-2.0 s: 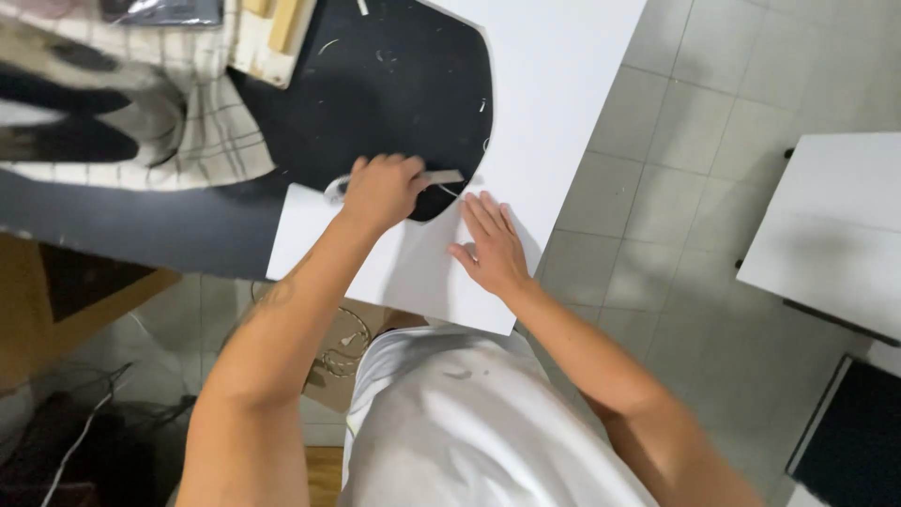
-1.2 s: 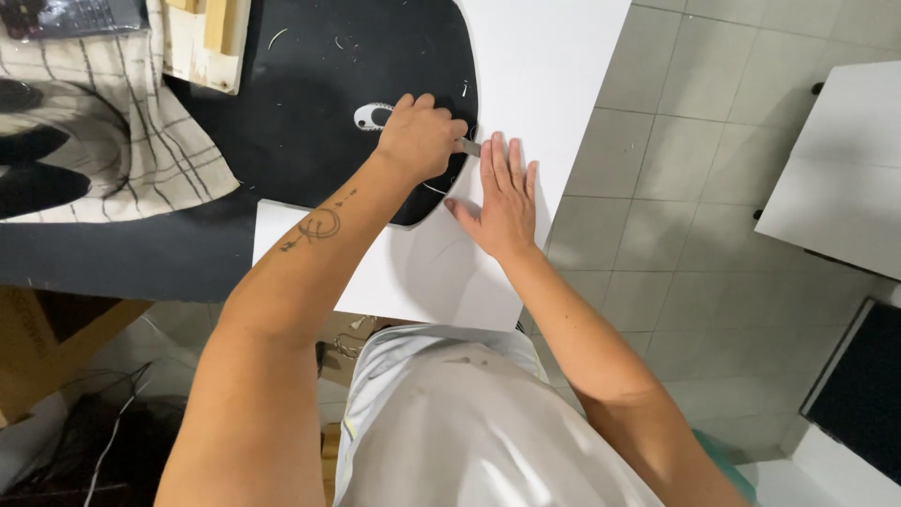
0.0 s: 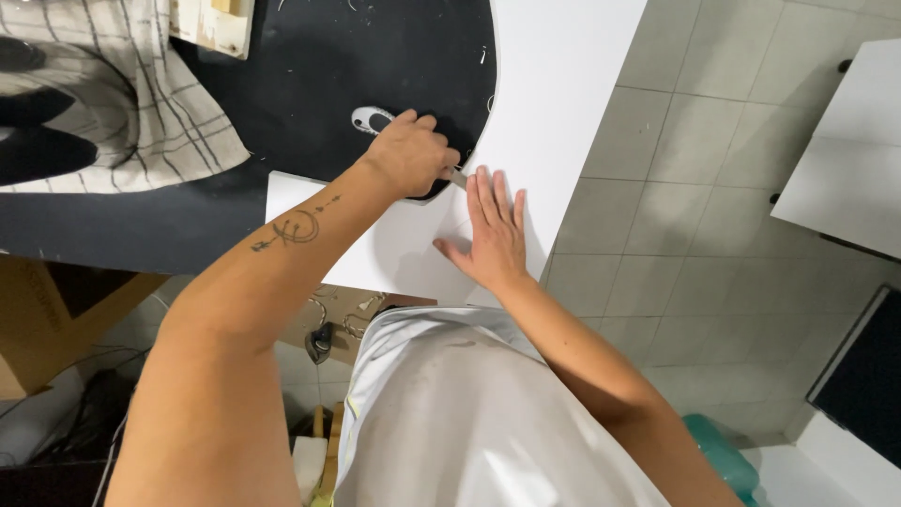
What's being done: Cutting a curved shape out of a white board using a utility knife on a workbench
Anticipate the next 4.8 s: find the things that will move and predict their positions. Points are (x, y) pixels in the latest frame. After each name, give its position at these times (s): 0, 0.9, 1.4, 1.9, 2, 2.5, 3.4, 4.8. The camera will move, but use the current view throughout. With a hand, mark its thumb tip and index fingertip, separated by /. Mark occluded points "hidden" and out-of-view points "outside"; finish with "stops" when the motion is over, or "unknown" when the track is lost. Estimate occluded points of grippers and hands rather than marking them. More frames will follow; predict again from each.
silver utility knife: (412, 149) (404, 156) (395, 166) (389, 164) (383, 164) (267, 278) (453, 390) (618, 328)
left hand: (451, 171)/(445, 166) (440, 182)/(433, 177) (433, 191)/(426, 185) (421, 196)/(417, 190) (414, 194)/(412, 186) (285, 269)/(284, 269) (469, 381)/(460, 380) (622, 311)/(625, 322)
right hand: (435, 240)/(471, 176) (426, 249)/(459, 185) (421, 259)/(448, 195) (411, 266)/(438, 203) (416, 263)/(438, 204) (394, 292)/(380, 243) (510, 324)/(469, 302) (332, 224)/(262, 187)

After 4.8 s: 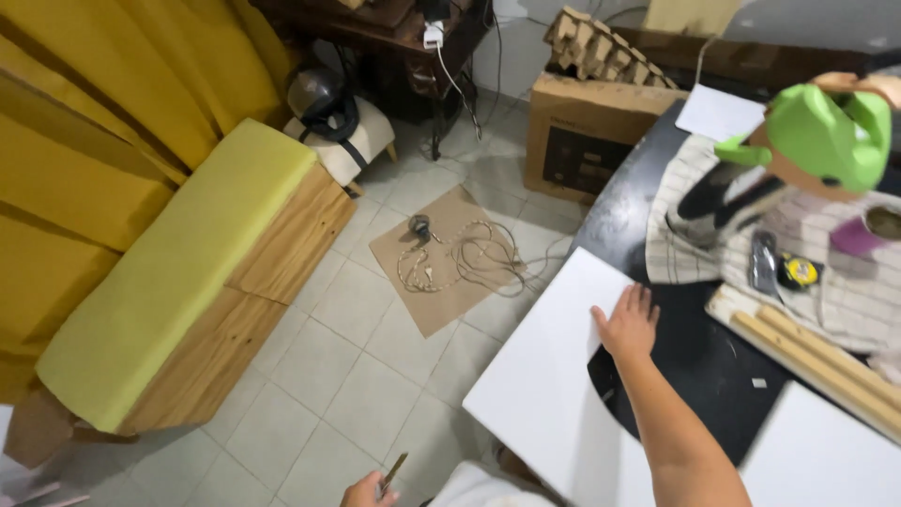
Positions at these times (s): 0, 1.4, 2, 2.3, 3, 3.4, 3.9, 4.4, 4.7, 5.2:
white board with U-shaped cutout: (570, 444) (570, 444) (570, 444) (570, 444) (570, 444) (570, 444) (594, 480) (594, 476) (584, 493) (603, 486)
silver utility knife: (383, 484) outside outside outside outside (646, 467) (692, 381) (728, 369) (521, 327) (689, 389)
left hand: (398, 494)/(384, 494) outside outside outside outside (661, 483)/(652, 467) (711, 394)/(735, 391) (746, 378)/(748, 363) (535, 325)/(529, 325) (706, 409)/(723, 392)
right hand: (592, 307)/(633, 284) (800, 435)/(842, 425) (772, 416)/(809, 396) (750, 394)/(780, 378) (764, 364)/(764, 368) (778, 384)/(780, 383) (802, 399)/(798, 391) (807, 421)/(825, 416) (837, 502)/(854, 500) (776, 420)/(795, 400)

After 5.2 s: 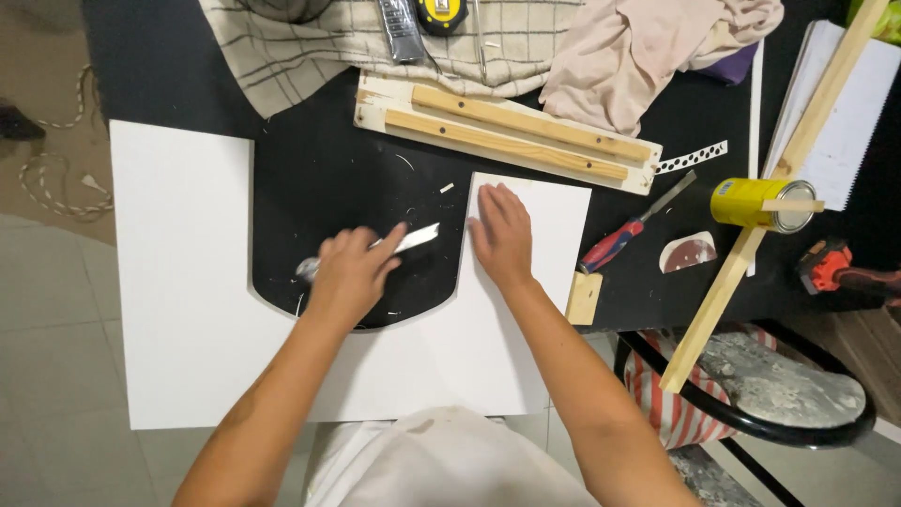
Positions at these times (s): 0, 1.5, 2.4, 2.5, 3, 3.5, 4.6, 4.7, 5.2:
silver utility knife: (369, 252) (426, 189) (425, 190) (425, 189) (426, 185) (425, 184) (318, 237) (293, 260) (193, 356)
left hand: (396, 262)/(404, 232) (451, 200)/(463, 184) (450, 200)/(465, 183) (451, 199)/(464, 182) (454, 193)/(466, 179) (454, 192)/(466, 176) (346, 235)/(343, 206) (315, 255)/(306, 225) (218, 354)/(201, 354)
right hand: (472, 218)/(481, 188) (467, 228)/(479, 193) (467, 227)/(479, 192) (467, 228)/(479, 192) (468, 226)/(480, 189) (468, 225)/(480, 187) (468, 161)/(476, 159) (488, 163)/(487, 162) (497, 205)/(518, 164)

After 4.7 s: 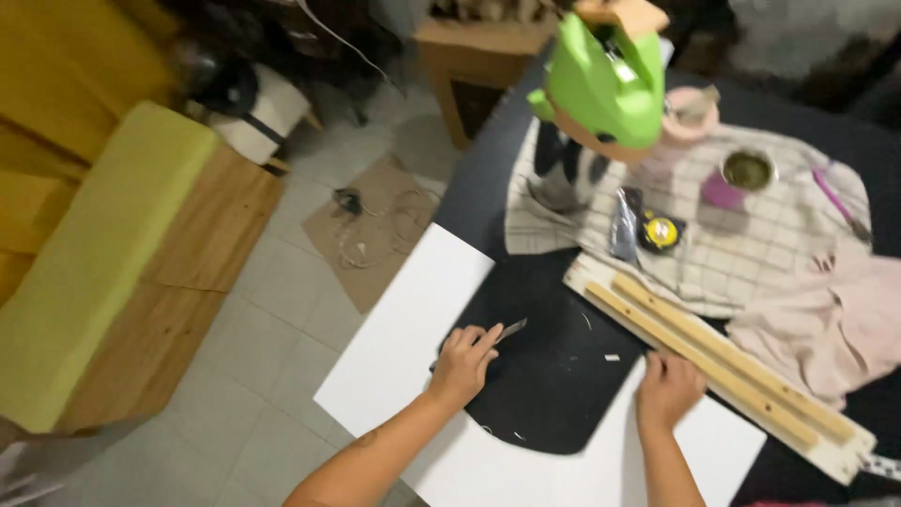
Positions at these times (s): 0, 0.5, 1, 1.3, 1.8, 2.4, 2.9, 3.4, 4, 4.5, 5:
white board with U-shaped cutout: (462, 472) (462, 472) (462, 472) (460, 467) (463, 481) (446, 465) (445, 456) (443, 468) (443, 493) (504, 463) outside
silver utility knife: (479, 345) (377, 375) (321, 440) (305, 399) (355, 343) (275, 340) (292, 369) (290, 373) (319, 366) (245, 376) outside
left hand: (493, 350)/(500, 326) (391, 383)/(380, 377) (339, 448)/(323, 435) (324, 400)/(307, 394) (377, 348)/(366, 339) (293, 318)/(287, 337) (282, 343)/(294, 324) (287, 353)/(298, 341) (328, 347)/(324, 354) (269, 368)/(262, 370) outside
right hand: (656, 355)/(656, 355) (652, 394)/(686, 369) outside outside outside outside outside outside outside outside outside

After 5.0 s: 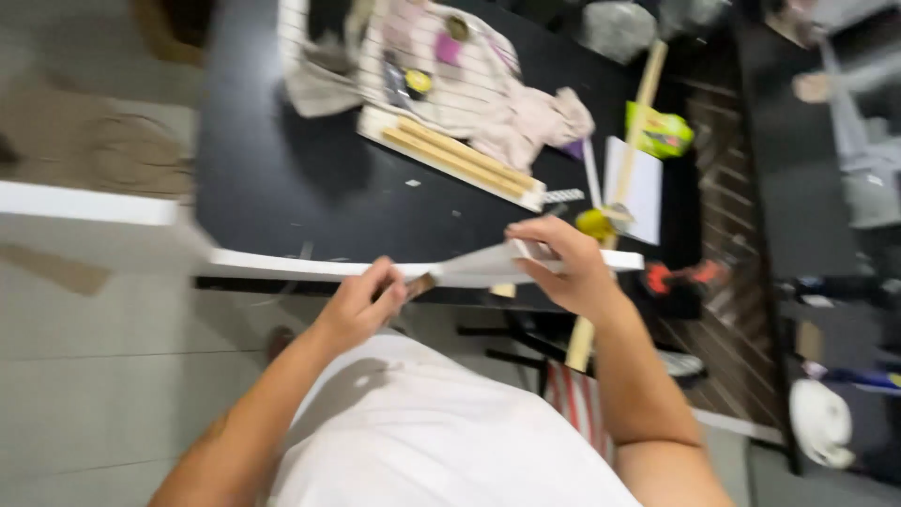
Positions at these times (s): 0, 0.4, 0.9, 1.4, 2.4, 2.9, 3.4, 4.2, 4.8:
white board with U-shaped cutout: (317, 270) (317, 275) (315, 276) (318, 275) (318, 275) (319, 272) (326, 259) (459, 273) (508, 277)
silver utility knife: (394, 296) (478, 251) (479, 253) (487, 249) (485, 253) (445, 247) (415, 266) (602, 265) (587, 281)
left hand: (404, 287)/(399, 296) (490, 248)/(480, 254) (498, 249)/(489, 252) (503, 248)/(491, 252) (501, 249)/(490, 253) (455, 236)/(454, 255) (441, 277)/(432, 268) (623, 280)/(604, 244) (567, 286)/(590, 234)
right hand: (518, 256)/(509, 231) (520, 270)/(517, 221) (518, 266)/(516, 217) (518, 264)/(516, 224) (518, 261)/(511, 236) (516, 261)/(519, 236) (546, 262)/(555, 246) (642, 260)/(639, 243) (592, 277)/(589, 296)

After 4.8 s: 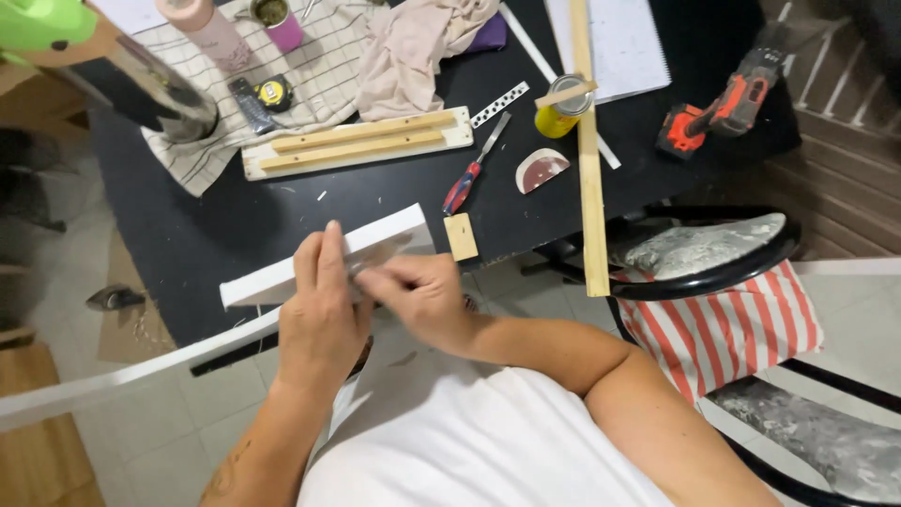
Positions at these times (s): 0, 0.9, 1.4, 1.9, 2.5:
white board with U-shaped cutout: (204, 349) (190, 385) (177, 378) (145, 367) (188, 351)
silver utility knife: (369, 275) (495, 179) (499, 189) (511, 179) (438, 283)
left hand: (368, 283)/(335, 224) (346, 249)/(344, 240) (321, 278)/(288, 267) (304, 293)/(246, 282) (146, 350)/(107, 342)
right hand: (361, 272)/(370, 295) (489, 175)/(487, 171) (487, 180)/(485, 174) (500, 160)/(501, 153) (417, 223)/(398, 248)

